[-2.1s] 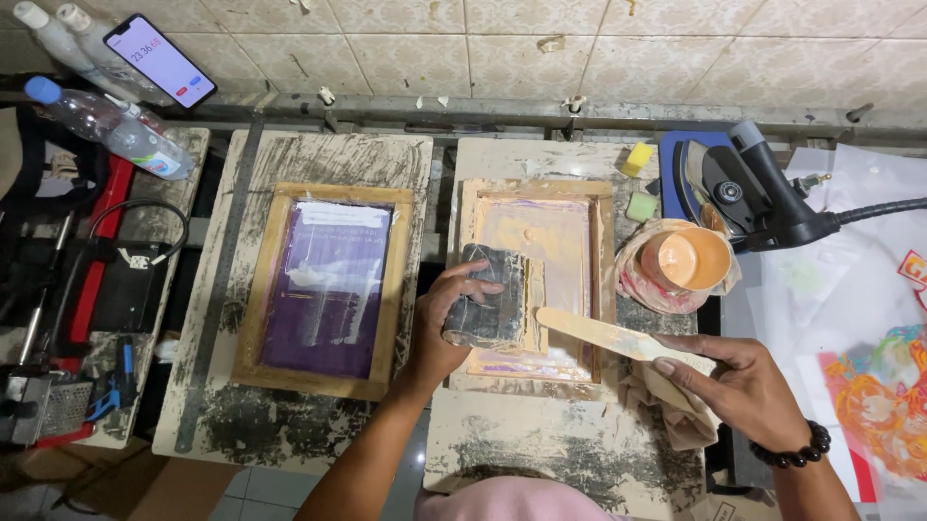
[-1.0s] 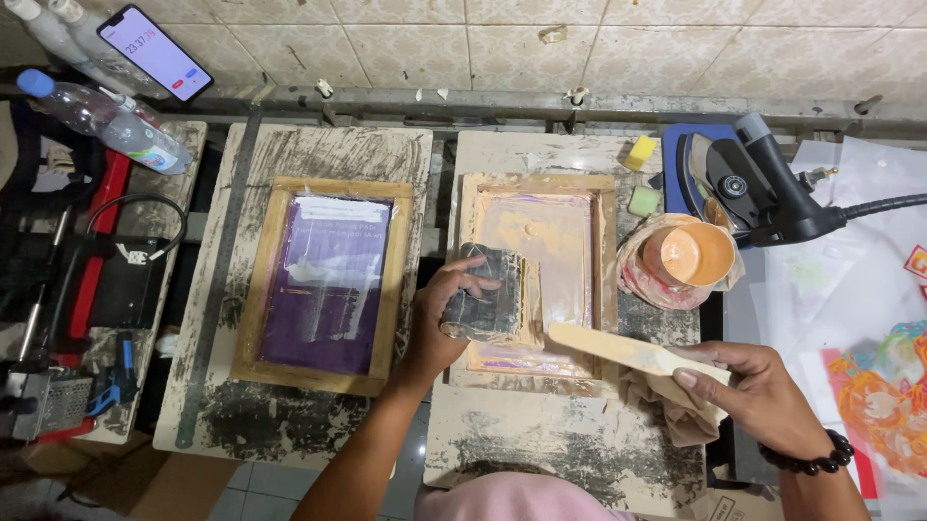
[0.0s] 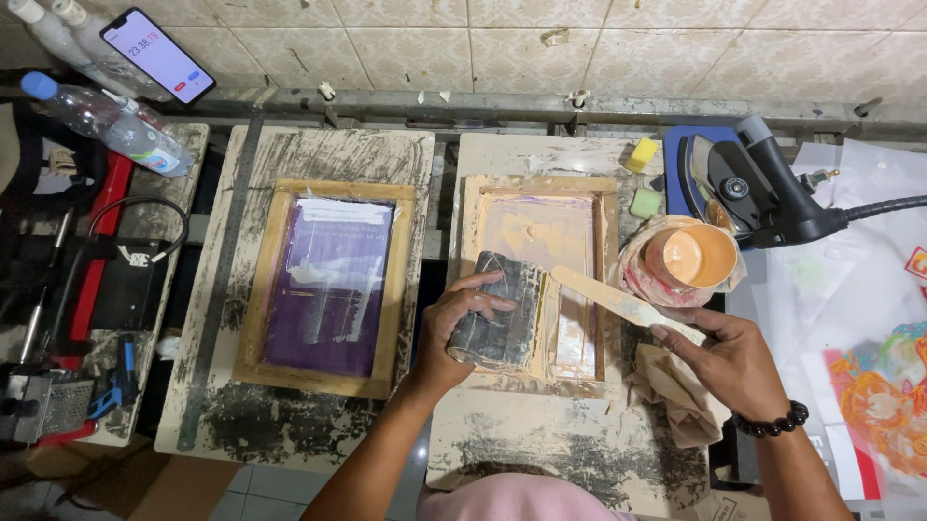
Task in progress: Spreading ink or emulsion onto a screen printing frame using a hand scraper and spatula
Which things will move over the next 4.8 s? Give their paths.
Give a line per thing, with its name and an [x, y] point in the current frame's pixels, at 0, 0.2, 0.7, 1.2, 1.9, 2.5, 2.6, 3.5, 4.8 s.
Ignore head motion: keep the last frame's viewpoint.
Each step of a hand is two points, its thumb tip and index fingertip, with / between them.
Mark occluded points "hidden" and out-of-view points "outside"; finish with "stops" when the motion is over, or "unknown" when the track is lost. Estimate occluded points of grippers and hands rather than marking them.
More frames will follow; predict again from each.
long cream spatula: [627, 305] [628, 311] [627, 337] [629, 373] [628, 312] [616, 322] [630, 312] [621, 309] [634, 310]
left hand: [497, 326]/[490, 323] [498, 323]/[489, 321] [494, 314]/[488, 319] [486, 319]/[487, 317] [496, 310]/[475, 308] [484, 295]/[446, 273] [490, 296]/[462, 267] [491, 292]/[459, 264] [485, 283]/[454, 257]
right hand: [660, 334]/[657, 314] [660, 339]/[658, 319] [662, 365]/[654, 343] [668, 401]/[651, 366] [659, 365]/[644, 353] [643, 358]/[621, 361] [662, 342]/[651, 360] [659, 336]/[652, 322] [680, 341]/[668, 325]

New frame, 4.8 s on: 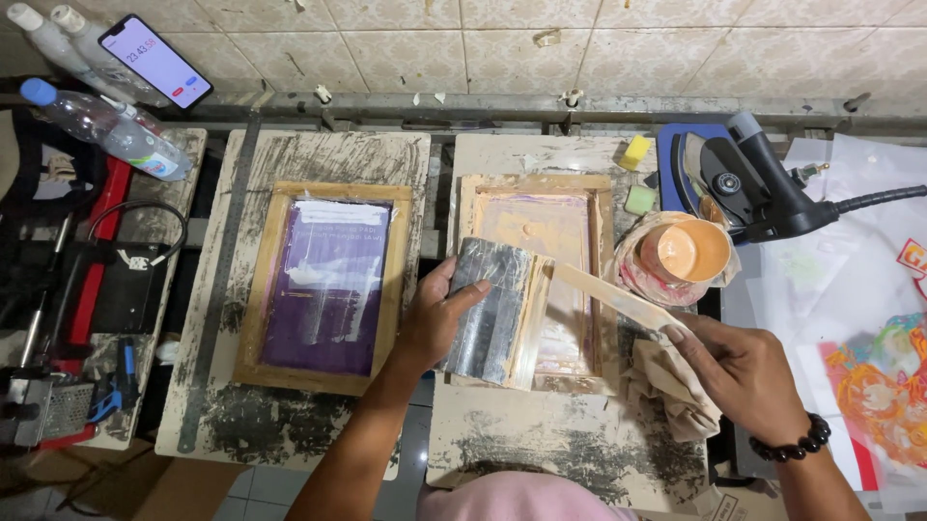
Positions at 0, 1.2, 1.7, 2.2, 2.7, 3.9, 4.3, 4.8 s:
gray metal squeegee: [497, 314] [490, 309] [500, 317] [495, 322] [490, 316] [475, 319] [471, 303] [467, 301]
long cream spatula: [630, 305] [599, 386] [637, 304] [629, 316] [608, 360] [581, 298] [556, 297] [561, 323]
left hand: [483, 281]/[452, 256] [476, 276]/[445, 253] [488, 283]/[458, 258] [484, 286]/[455, 260] [477, 282]/[452, 256] [462, 290]/[467, 293] [460, 273]/[458, 264] [456, 268]/[452, 250]
right hand: [676, 336]/[664, 319] [646, 406]/[632, 391] [681, 339]/[671, 316] [668, 349]/[660, 328] [657, 390]/[641, 361] [601, 334]/[602, 301] [575, 333]/[567, 301] [578, 378]/[567, 346]

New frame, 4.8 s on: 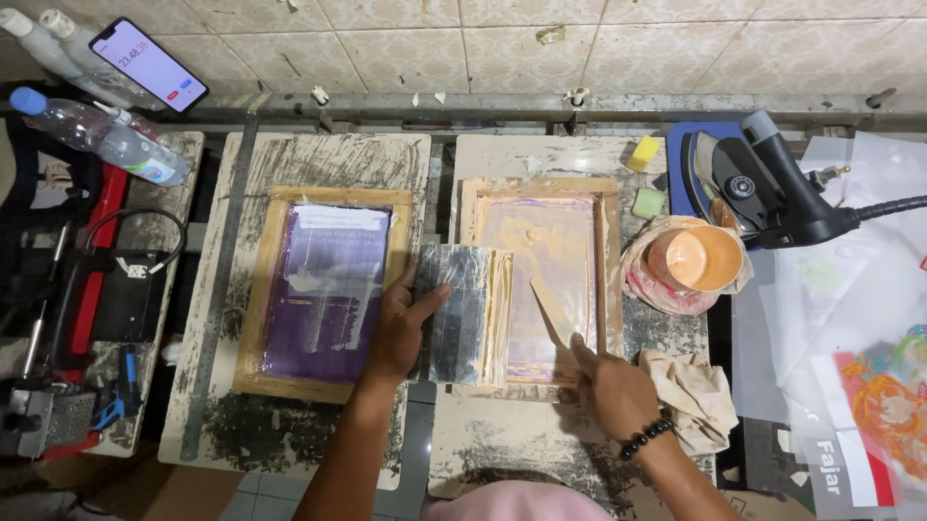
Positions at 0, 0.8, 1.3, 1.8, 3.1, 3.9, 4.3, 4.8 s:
gray metal squeegee: [465, 316] [471, 319] [472, 318] [460, 314] [521, 329] [523, 303] [539, 272] [538, 214]
long cream spatula: [565, 330] [564, 305] [577, 297] [550, 307] [711, 293] stops
left hand: [453, 283]/[450, 262] [457, 289]/[454, 271] [460, 289]/[454, 274] [451, 281]/[451, 267] [514, 344]/[499, 322] [518, 317]/[496, 310] [517, 304]/[499, 295] [487, 319]/[481, 315]
right hand: [582, 386]/[571, 353] [573, 351]/[577, 327] [585, 357]/[583, 327] [570, 349]/[555, 323] [715, 323]/[714, 289] [550, 377]/[531, 310] [569, 303]/[562, 281] [563, 231]/[559, 218]

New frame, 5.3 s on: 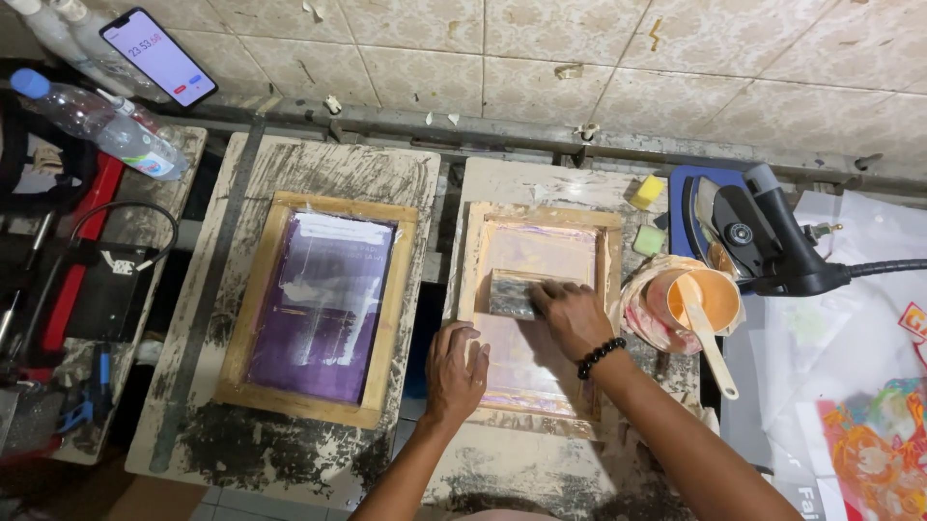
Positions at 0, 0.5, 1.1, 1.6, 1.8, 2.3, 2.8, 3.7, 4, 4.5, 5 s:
gray metal squeegee: [532, 295] [530, 309] [523, 295] [528, 300] [534, 302] [525, 321] [532, 318] [530, 280] [531, 307] [524, 333] [529, 314]
right hand: [546, 308]/[534, 301] [545, 323]/[532, 309] [543, 305]/[545, 310] [544, 316]/[534, 287] [551, 295]/[544, 295] [542, 320]/[538, 320] [543, 326]/[536, 308] [542, 283]/[535, 268] [549, 303]/[539, 297] [544, 334]/[537, 335] [543, 323]/[531, 302]

